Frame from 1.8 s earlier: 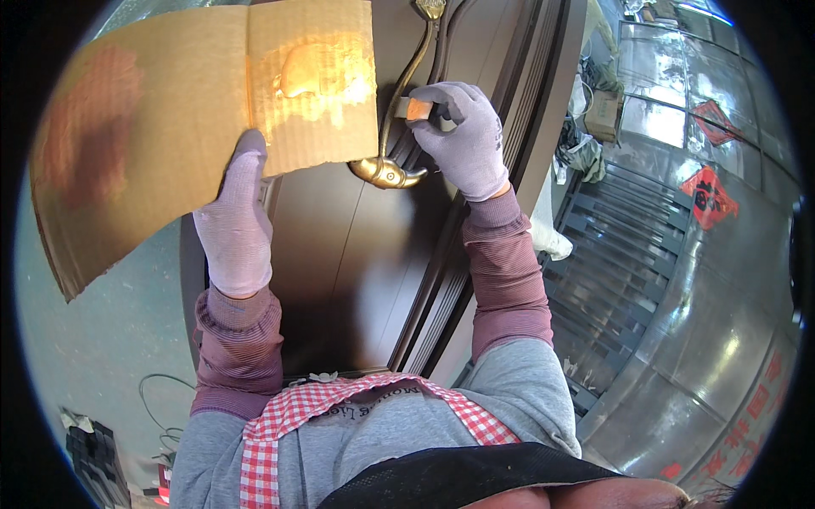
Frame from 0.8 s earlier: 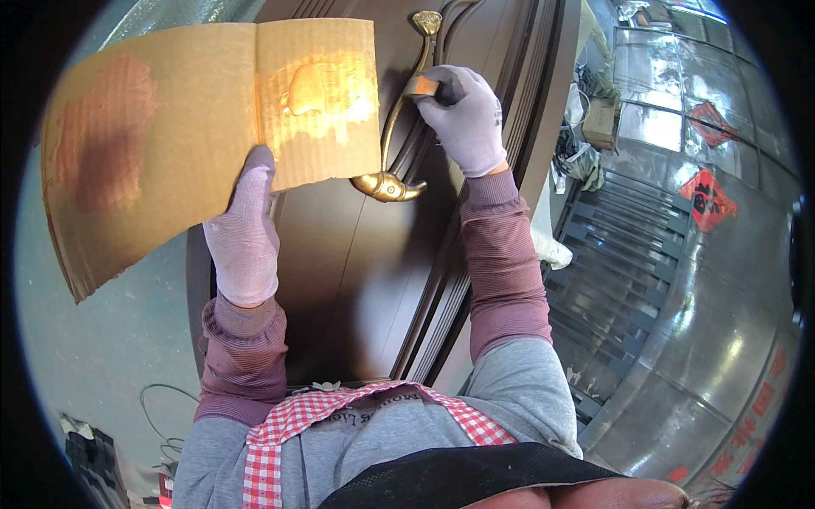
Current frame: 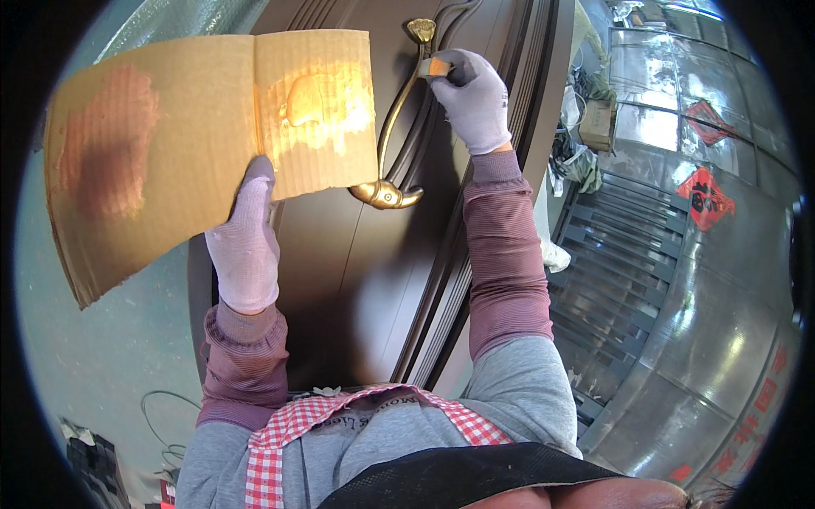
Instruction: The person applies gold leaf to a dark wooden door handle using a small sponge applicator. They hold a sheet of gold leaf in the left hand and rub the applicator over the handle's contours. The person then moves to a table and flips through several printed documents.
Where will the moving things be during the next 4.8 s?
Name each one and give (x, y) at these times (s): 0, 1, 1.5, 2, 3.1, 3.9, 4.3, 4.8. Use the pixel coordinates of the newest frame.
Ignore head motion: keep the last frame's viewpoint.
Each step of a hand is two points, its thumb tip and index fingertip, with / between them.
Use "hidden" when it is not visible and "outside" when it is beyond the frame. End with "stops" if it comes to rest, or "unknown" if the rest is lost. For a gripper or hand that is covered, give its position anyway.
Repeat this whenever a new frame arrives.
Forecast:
small orange sponge applicator: (434, 67) (452, 46) (347, 105) (473, 33) (419, 28) (426, 15) stops
right hand: (430, 80)/(435, 63) (440, 57)/(449, 42) (358, 121)/(351, 86) (463, 42)/(471, 28) (430, 30)/(427, 11) (426, 20)/(436, 6) stops

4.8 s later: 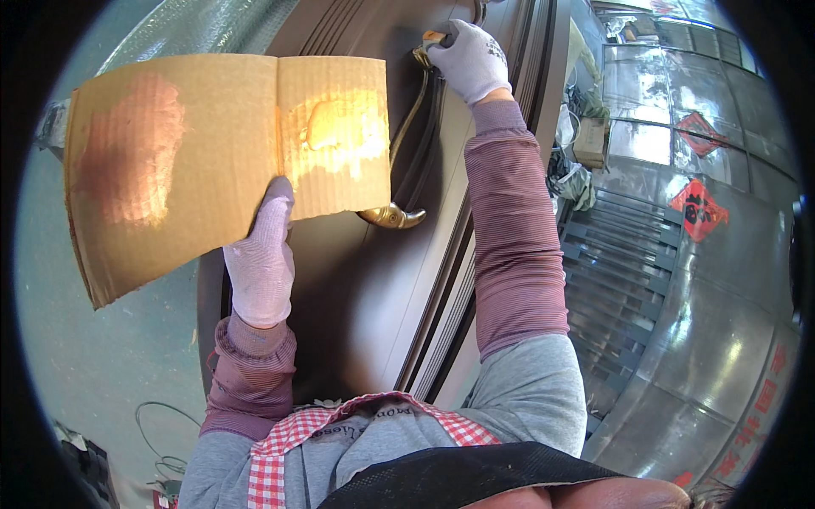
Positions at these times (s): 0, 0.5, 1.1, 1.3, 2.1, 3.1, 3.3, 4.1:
small orange sponge applicator: (432, 38) (435, 40) (441, 61) (452, 49) (455, 44) (471, 67) (403, 116) (479, 51)
right hand: (424, 45)/(433, 29) (436, 43)/(447, 32) (439, 61)/(448, 52) (438, 57)/(451, 50) (458, 53)/(464, 36) (466, 83)/(474, 62) (408, 136)/(407, 96) (476, 57)/(481, 43)

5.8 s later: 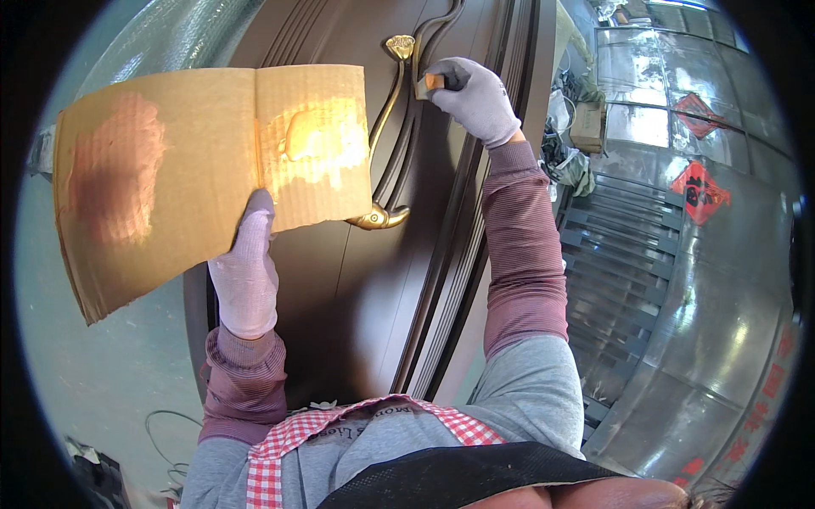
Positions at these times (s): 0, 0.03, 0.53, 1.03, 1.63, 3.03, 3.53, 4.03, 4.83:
small orange sponge applicator: (430, 84) (436, 80) (431, 100) (428, 111) (432, 110) (395, 189) (390, 197) (432, 142) (407, 196)
right hand: (435, 86)/(435, 70) (438, 88)/(438, 72) (432, 105)/(430, 87) (430, 121)/(431, 103) (434, 119)/(438, 98) (401, 199)/(399, 179) (402, 202)/(398, 182) (435, 154)/(436, 134) (415, 209)/(412, 187)

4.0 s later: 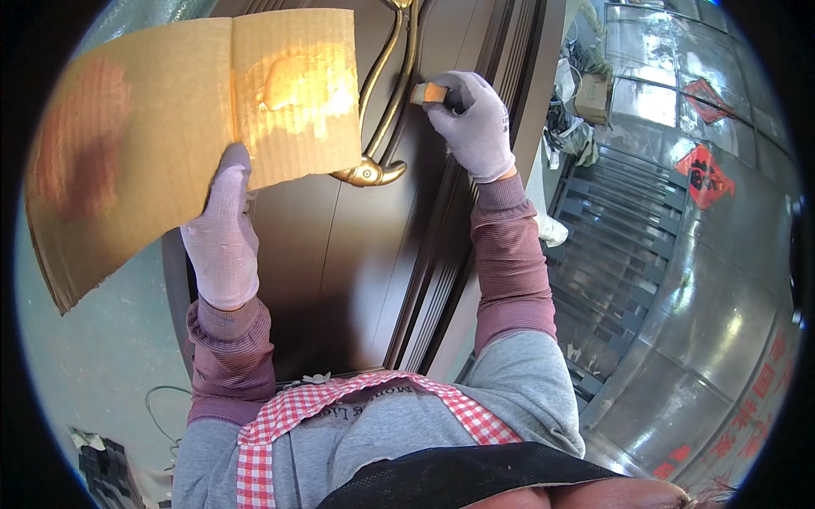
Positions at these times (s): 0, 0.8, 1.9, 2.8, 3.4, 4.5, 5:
small orange sponge applicator: (429, 94) (401, 151) (440, 100) (470, 22) outside (434, 21) (432, 41)
left hand: (235, 179)/(238, 150) (233, 181)/(240, 152) (245, 179)/(247, 151) (256, 173)/(249, 155) (249, 177)/(234, 159) stops
right hand: (432, 107)/(434, 86) (409, 165)/(407, 142) (435, 117)/(444, 88) (467, 34)/(474, 14) (442, 4)/outside (439, 26)/(438, 6) (433, 47)/(429, 28)

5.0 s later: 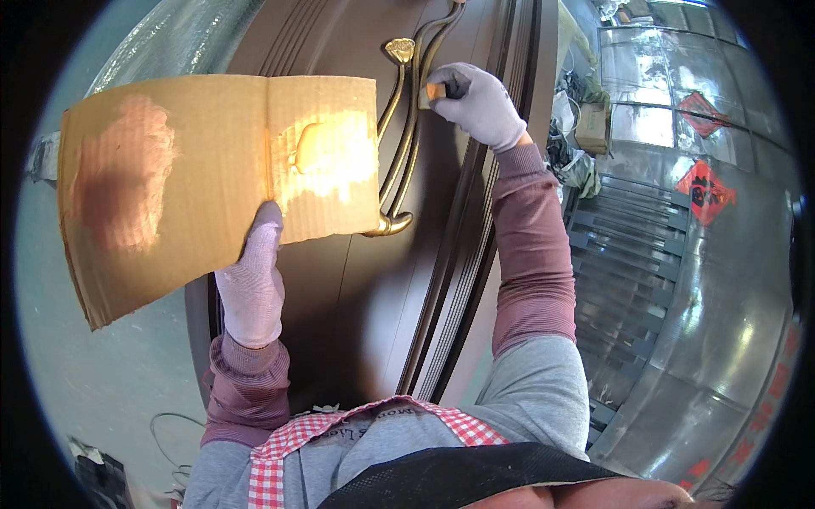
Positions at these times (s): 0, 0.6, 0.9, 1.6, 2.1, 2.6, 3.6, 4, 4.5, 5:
paint-smeared cardboard palette: (215, 174) (214, 174) (213, 175) (216, 174) (218, 174) (215, 173) (215, 173) (214, 173) (211, 172) (195, 158)
small orange sponge applicator: (433, 93) (438, 87) (429, 120) (436, 86) (433, 82) (433, 99) (426, 151) (424, 155) (415, 186) (485, 274)
left hand: (266, 221)/(262, 202) (265, 231)/(269, 206) (266, 228)/(267, 207) (264, 231)/(271, 205) (265, 233)/(273, 209) (265, 229)/(269, 205) (262, 231)/(270, 204) (265, 228)/(268, 205) (260, 232)/(258, 205) (238, 186)/(233, 163)
right hand: (434, 99)/(430, 80) (439, 98)/(440, 79) (431, 131)/(427, 110) (438, 97)/(441, 78) (434, 94)/(435, 75) (436, 110)/(440, 91) (431, 161)/(429, 141) (429, 165)/(427, 146) (420, 197)/(420, 175) (484, 289)/(491, 266)

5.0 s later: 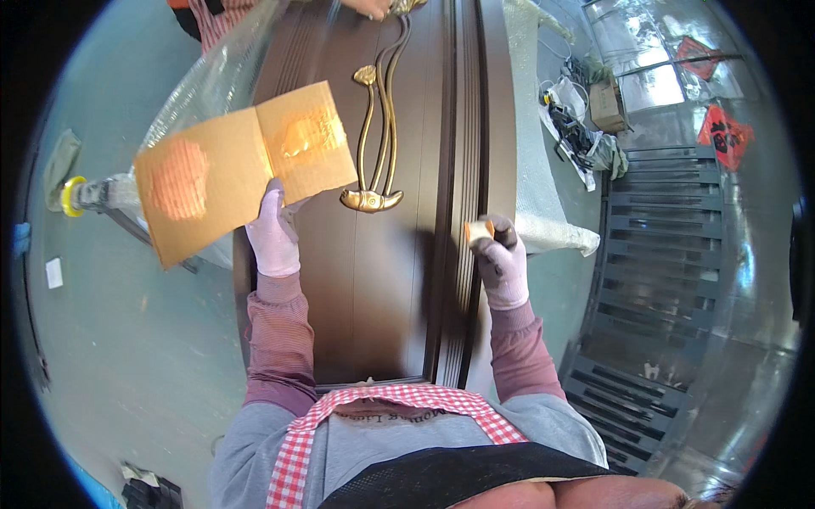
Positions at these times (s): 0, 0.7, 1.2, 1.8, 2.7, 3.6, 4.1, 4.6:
paint-smeared cardboard palette: (239, 171) (201, 360) (230, 458) (302, 472) (467, 427) (407, 413) (400, 437) (446, 458)
small orange sponge applicator: (478, 232) (510, 353) (415, 461) (454, 466) (590, 389) (499, 393) (439, 185) (380, 179)
left hand: (271, 186)/(267, 173) (240, 385)/(225, 349) (260, 468)/(251, 446) (323, 476)/(322, 455) (484, 434)/(484, 420) (456, 406)/(451, 401) (430, 429)/(415, 421) (470, 435)/(455, 434)
right hand: (480, 244)/(481, 224) (510, 364)/(513, 345) (419, 467)/(418, 456) (456, 473)/(456, 459) (587, 397)/(595, 383) (506, 388)/(502, 392) (447, 185)/(434, 177) (384, 174)/(370, 178)

